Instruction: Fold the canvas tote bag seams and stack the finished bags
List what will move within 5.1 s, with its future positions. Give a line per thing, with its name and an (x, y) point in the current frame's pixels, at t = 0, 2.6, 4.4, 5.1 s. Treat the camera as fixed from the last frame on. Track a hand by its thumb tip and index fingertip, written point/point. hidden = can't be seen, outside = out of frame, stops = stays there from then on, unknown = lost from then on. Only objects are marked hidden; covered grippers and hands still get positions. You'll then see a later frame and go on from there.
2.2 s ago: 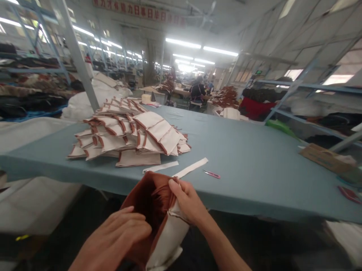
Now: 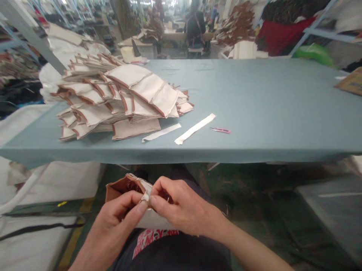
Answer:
cream canvas bag with brown lining: (141, 203) (139, 187) (146, 189) (140, 195)
pink thread snips: (221, 130) (221, 130) (176, 180) (156, 189)
left hand: (148, 200)/(147, 215) (139, 202)/(146, 207) (146, 184)/(156, 194) (141, 182)/(156, 186)
right hand: (149, 201)/(155, 206) (153, 195)/(147, 203) (168, 182)/(173, 187) (152, 187)/(156, 195)

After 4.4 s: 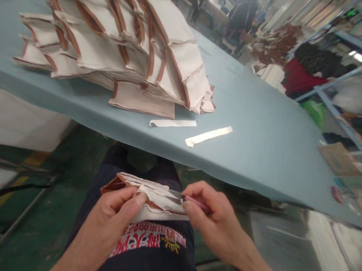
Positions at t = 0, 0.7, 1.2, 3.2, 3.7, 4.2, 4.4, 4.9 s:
cream canvas bag with brown lining: (146, 199) (137, 206) hidden (134, 188) (130, 192) (125, 196) (123, 198) (151, 213)
pink thread snips: (189, 199) (165, 210) (258, 151) (241, 154) stops
white fabric strip: (173, 123) (173, 123) (173, 123) (173, 123) (173, 123) (167, 116) (156, 125) (160, 184)
left hand: (151, 194)/(156, 207) (149, 195)/(157, 194) unknown
right hand: (181, 202)/(182, 208) (162, 207)/(160, 213) (255, 149)/(245, 151) (136, 204)/(136, 197) (158, 132)/(160, 124) (158, 112)/(161, 121) (158, 107)/(158, 127) (185, 187)/(174, 188)

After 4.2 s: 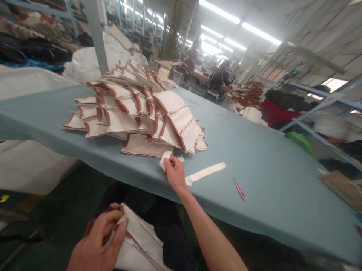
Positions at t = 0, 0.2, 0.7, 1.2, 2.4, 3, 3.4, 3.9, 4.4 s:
cream canvas bag with brown lining: (128, 246) (126, 248) (154, 264) (148, 261) (130, 267) (132, 259) (131, 255) (134, 248) (135, 242)
white fabric strip: (168, 158) (159, 170) (163, 229) (167, 247) (148, 232) outside outside (149, 262) (151, 256)
right hand: (161, 156)/(163, 163) (162, 160)/(161, 171) (184, 231)/(175, 233) (183, 230)/(179, 224) (150, 226)/(146, 240) outside (141, 264)/outside (143, 257)/(150, 270) (142, 253)/(150, 260)

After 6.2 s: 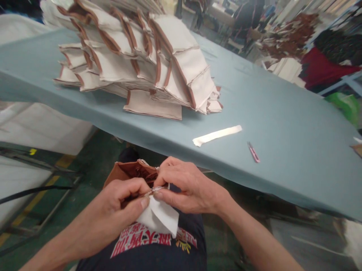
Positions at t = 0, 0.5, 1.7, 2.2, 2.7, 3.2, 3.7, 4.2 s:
cream canvas bag with brown lining: (143, 193) (133, 198) (138, 191) (135, 191) (137, 190) (141, 189) (141, 191) (133, 195)
white fabric strip: (165, 214) (153, 220) (157, 194) (156, 196) (160, 186) (157, 179) (167, 201) (155, 200)
left hand: (151, 197)/(140, 216) (145, 198)/(134, 212) (149, 195)/(143, 204) (148, 189)/(143, 194) (154, 185)/(148, 192) (160, 182)/(154, 185) (156, 190)/(149, 202) (150, 191)/(150, 204)
right hand: (152, 194)/(159, 201) (137, 197)/(155, 204) (150, 193)/(157, 201) (145, 203)/(149, 192) (159, 181)/(156, 185) (158, 179)/(157, 185) (164, 186)/(166, 196) (150, 190)/(156, 198)

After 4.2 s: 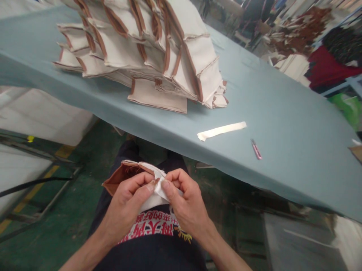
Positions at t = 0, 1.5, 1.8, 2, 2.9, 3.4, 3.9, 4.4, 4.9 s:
cream canvas bag with brown lining: (140, 185) (142, 184) (142, 184) (142, 185) (142, 185) (143, 189) (144, 182) (148, 191) (155, 190)
white fabric strip: (162, 191) (161, 186) (162, 187) (161, 187) (160, 191) (158, 205) (171, 203) (169, 221) (161, 228)
left hand: (158, 182)/(156, 195) (153, 182)/(145, 192) (151, 182)/(145, 192) (153, 187)/(147, 192) (150, 188)/(146, 199) (148, 191)/(147, 203) (156, 183)/(153, 196) (147, 192)/(136, 210) (144, 194)/(133, 205)
right hand: (158, 181)/(162, 189) (153, 183)/(158, 187) (152, 183)/(157, 187) (152, 183)/(157, 188) (146, 187)/(155, 190) (144, 185)/(155, 189) (155, 166)/(163, 167) (139, 219)/(160, 190) (148, 200)/(173, 196)

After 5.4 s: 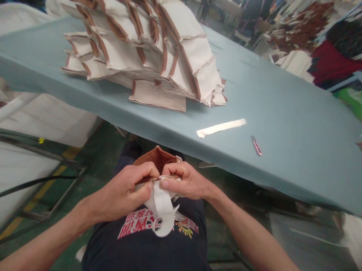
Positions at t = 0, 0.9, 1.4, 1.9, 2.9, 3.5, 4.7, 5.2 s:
cream canvas bag with brown lining: (157, 184) (159, 177) (157, 187) (153, 189) (156, 186) (175, 182) (162, 184) (161, 187)
white fabric strip: (164, 211) (168, 205) (167, 221) (166, 224) (154, 220) (142, 193) (108, 204) hidden
left hand: (154, 185)/(151, 192) (156, 180)/(164, 181) (148, 177)/(157, 197) (150, 200)/(139, 216) (141, 181)/(125, 198) (176, 170)/(168, 178) (167, 155)/(164, 169) (150, 167)/(166, 168)
right hand: (151, 192)/(169, 188) (159, 171)/(171, 183) (166, 191)/(169, 203) (162, 196)/(170, 205) (187, 171)/(186, 177) (190, 167)/(195, 174) (163, 171)/(180, 176) (156, 175)/(169, 174)

